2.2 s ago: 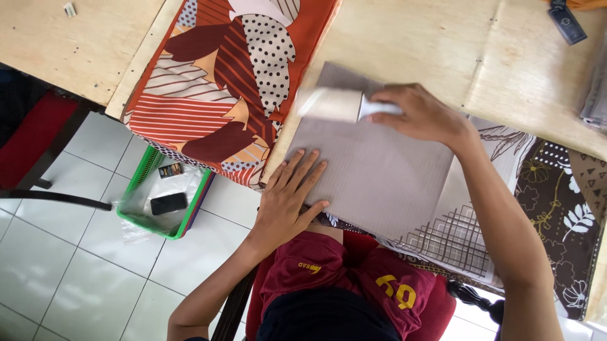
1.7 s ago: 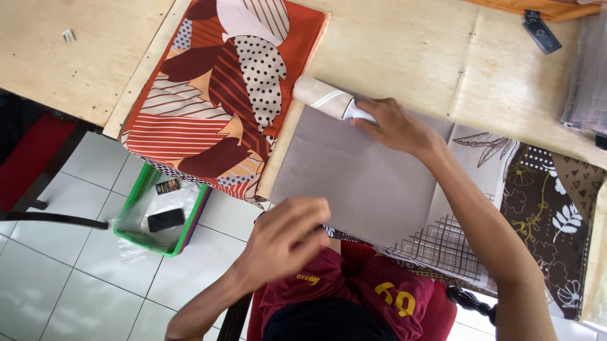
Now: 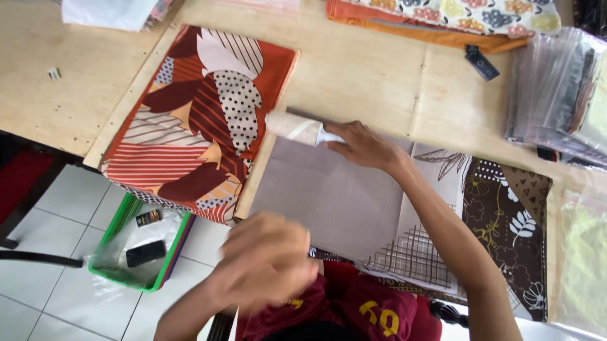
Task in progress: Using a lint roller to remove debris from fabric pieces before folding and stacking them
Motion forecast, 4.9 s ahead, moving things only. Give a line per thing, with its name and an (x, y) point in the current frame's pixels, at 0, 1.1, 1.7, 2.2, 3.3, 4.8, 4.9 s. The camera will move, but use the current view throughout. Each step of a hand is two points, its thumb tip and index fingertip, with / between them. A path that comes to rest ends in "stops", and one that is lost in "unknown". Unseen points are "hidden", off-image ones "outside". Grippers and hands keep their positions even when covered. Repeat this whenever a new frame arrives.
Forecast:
lint roller with white handle: (302, 130) (315, 98) (330, 152) (404, 151) (565, 200) (449, 247) (502, 258)
left hand: (307, 265)/(292, 268) (316, 224)/(318, 187) (322, 118)/(321, 100) (335, 134)/(331, 107) (352, 159)/(349, 118) (354, 203)/(359, 167) (354, 203)/(358, 167)
right hand: (325, 144)/(335, 142) (336, 120)/(337, 115) (338, 190)/(328, 184) (401, 186)/(391, 184) (540, 224)/(530, 219) (444, 292)/(435, 280) (485, 300)/(476, 290)

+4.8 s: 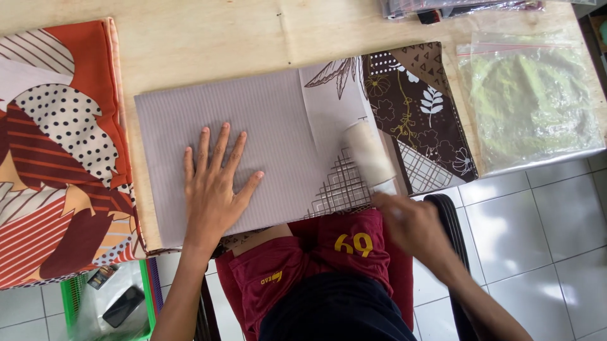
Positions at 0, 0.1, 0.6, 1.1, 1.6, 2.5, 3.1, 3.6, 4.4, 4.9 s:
lint roller with white handle: (373, 163) (422, 147) (346, 194) (466, 157) (439, 163) (240, 203) (283, 196) (399, 161) (256, 208) (181, 222)
left hand: (260, 173)/(244, 133) (260, 174)/(244, 133) (262, 173)/(245, 132) (262, 174)/(244, 133) (260, 175)/(243, 135) (165, 173)/(182, 166) (175, 172)/(188, 166) (205, 175)/(200, 167) (158, 149)/(179, 142) (151, 137)/(174, 135)
right hand: (384, 207)/(373, 200) (422, 193)/(412, 188) (368, 238)/(357, 234) (452, 203)/(442, 200) (431, 209)/(421, 204) (256, 250)/(244, 251) (292, 245)/(281, 246) (398, 207)/(390, 207) (263, 260)/(255, 263) (194, 272)/(184, 277)

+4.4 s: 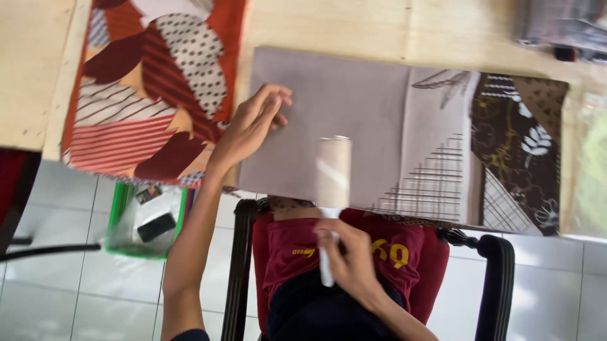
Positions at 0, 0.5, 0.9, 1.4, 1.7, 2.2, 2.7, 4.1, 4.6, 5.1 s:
lint roller with white handle: (333, 184) (265, 172) (366, 177) (514, 172) (400, 111) (581, 124) (509, 43) outside outside outside
grey and brown patterned scarf: (403, 142) (397, 145) (401, 145) (403, 142) (404, 142) (397, 142) (401, 144) (398, 91) (415, 54) (400, 90)
left hand: (278, 101)/(290, 101) (268, 88)/(283, 93) (292, 107)/(291, 101) (336, 112)/(321, 88) (371, 97)/(374, 63) (365, 100)/(372, 64) (316, 67)/(299, 58) outside outside outside
right hand: (325, 232)/(316, 233) (261, 219)/(253, 220) (354, 220)/(344, 220) (469, 213)/(459, 206) (406, 155)/(414, 144) (548, 161)/(570, 153) (512, 79)/(518, 78) outside outside outside

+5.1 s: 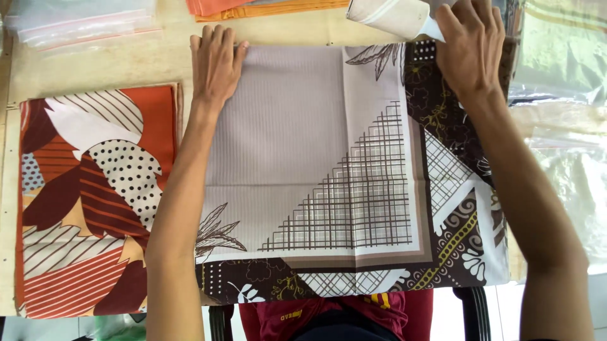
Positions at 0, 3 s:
lint roller with white handle: (398, 17) (536, 294)
grey and brown patterned scarf: (353, 175) (337, 194)
left hand: (246, 39)/(233, 45) (418, 43)/(440, 26)
right hand: (464, 31)/(447, 21) (479, 280)/(476, 281)

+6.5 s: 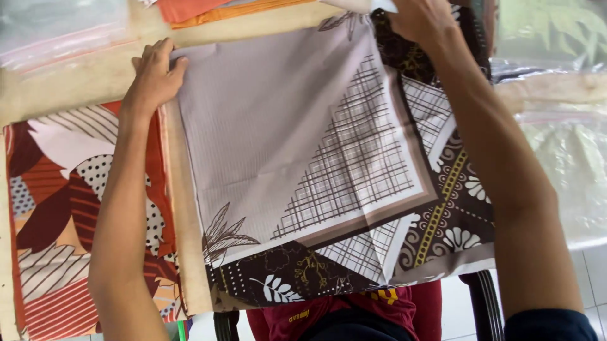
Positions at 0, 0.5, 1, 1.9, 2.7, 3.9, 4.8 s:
lint roller with white handle: hidden hidden hidden (509, 164) (555, 195) (554, 204) (562, 211)
grey and brown patterned scarf: (341, 161) (334, 156) (334, 153) (332, 145) (324, 161) (319, 167) (314, 166)
left hand: (182, 61)/(173, 65) (142, 56)/(137, 54) (179, 111)/(147, 92) (223, 290)/(218, 296) (234, 317)/(219, 318) (228, 331)/(199, 335) (221, 333)/(199, 329)

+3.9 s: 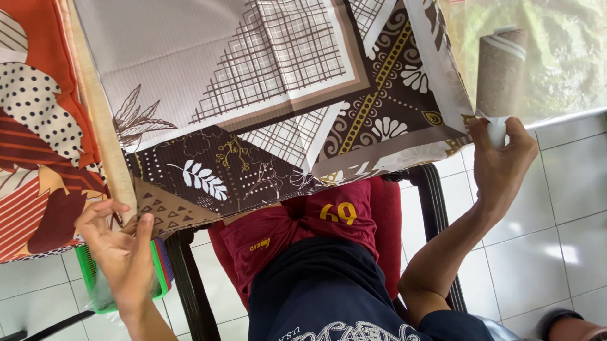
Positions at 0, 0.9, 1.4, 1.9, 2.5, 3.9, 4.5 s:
lint roller with white handle: (500, 85) (507, 93) (497, 98) outside (432, 5) outside outside
grey and brown patterned scarf: (270, 76) (267, 76) (273, 64) (284, 53) (277, 49) (258, 87) (258, 87)
left hand: (148, 213)/(110, 208) (147, 221)/(118, 212) (156, 219)/(137, 205) (139, 130)/(113, 136) (135, 143)/(128, 147) outside outside
right hand: (472, 121)/(492, 151) (475, 124)/(491, 159) (470, 130)/(477, 152) (452, 26)/(456, 49) (432, 48)/(452, 63) outside outside

